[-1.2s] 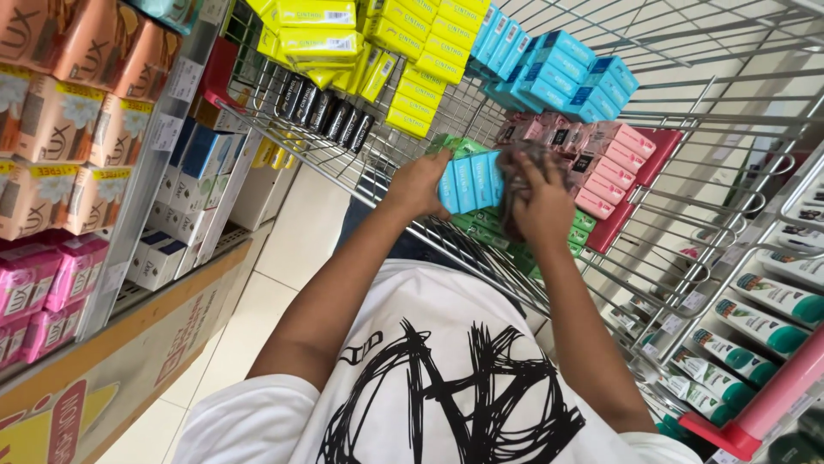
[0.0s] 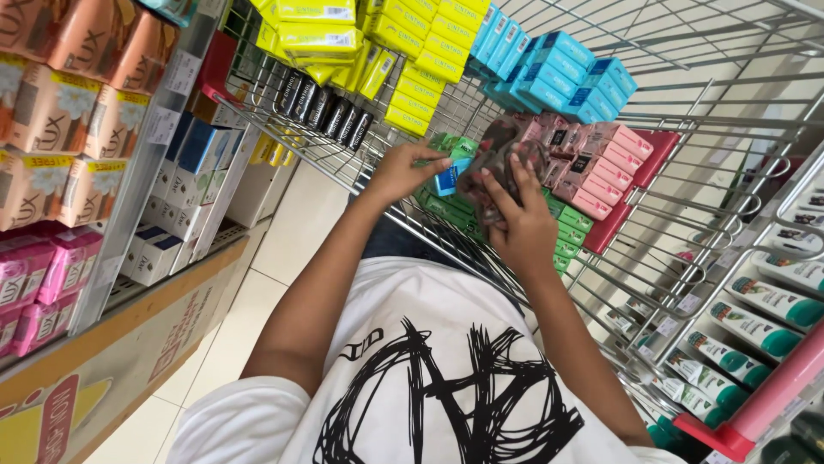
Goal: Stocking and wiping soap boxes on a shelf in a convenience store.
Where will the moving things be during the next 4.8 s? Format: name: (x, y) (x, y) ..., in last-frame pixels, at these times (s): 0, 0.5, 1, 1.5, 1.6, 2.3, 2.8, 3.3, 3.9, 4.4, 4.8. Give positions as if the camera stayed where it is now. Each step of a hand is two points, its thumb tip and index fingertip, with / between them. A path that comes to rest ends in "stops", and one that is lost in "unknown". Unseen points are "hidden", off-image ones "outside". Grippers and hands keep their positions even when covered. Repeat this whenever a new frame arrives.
blue Cinthol soap four-pack: (453, 177) (479, 174) (466, 166) (443, 156) (447, 158) (431, 201) (330, 267) outside hidden hidden hidden
dark brown patterned cloth: (496, 170) (526, 187) (512, 180) (481, 163) (502, 167) (496, 190) (513, 168) stops
left hand: (448, 172)/(440, 162) (460, 205)/(465, 163) (465, 196)/(469, 155) (443, 150)/(438, 146) (442, 150)/(437, 148) (409, 186)/(419, 194) (305, 335)/(276, 193) outside unknown
right hand: (493, 217)/(481, 171) (526, 178)/(538, 154) (516, 180)/(528, 156) (472, 194)/(463, 159) (489, 183)/(488, 147) (436, 260)/(459, 147) (344, 325)/(357, 186) outside unknown

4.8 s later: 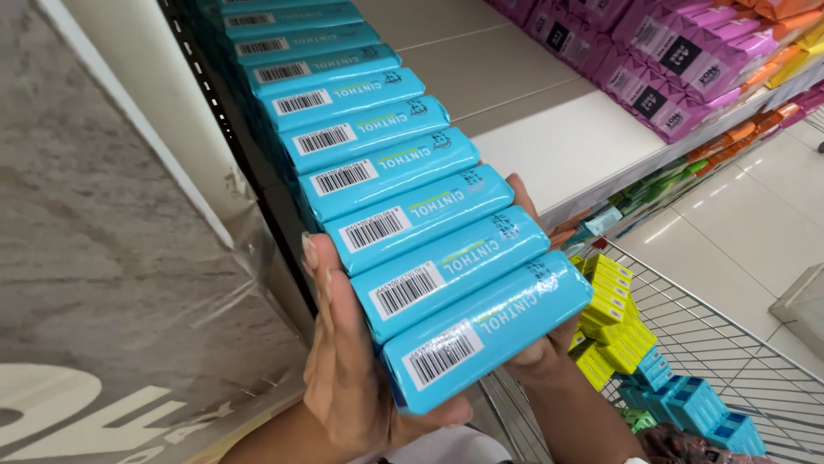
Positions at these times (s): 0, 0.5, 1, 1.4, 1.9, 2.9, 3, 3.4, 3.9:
blue Cinthol soap four-pack: (438, 258) (398, 205) (383, 178) (397, 188) (405, 194) (401, 176) (399, 176) (393, 173) (401, 177)
left hand: (463, 413)/(326, 275) (413, 330)/(311, 242) (396, 281)/(306, 223) (403, 285)/(309, 211) (408, 283)/(296, 205) (426, 289)/(325, 246) (429, 281)/(333, 245) (418, 266)/(331, 230) (464, 278)/(465, 244)
right hand: (520, 354)/(522, 196) (484, 285)/(474, 154) (463, 248)/(450, 130) (455, 16)/(391, 6) outside (494, 105)/(410, 107) (518, 147)/(432, 117) (504, 244)/(448, 180) (473, 256)/(486, 208)

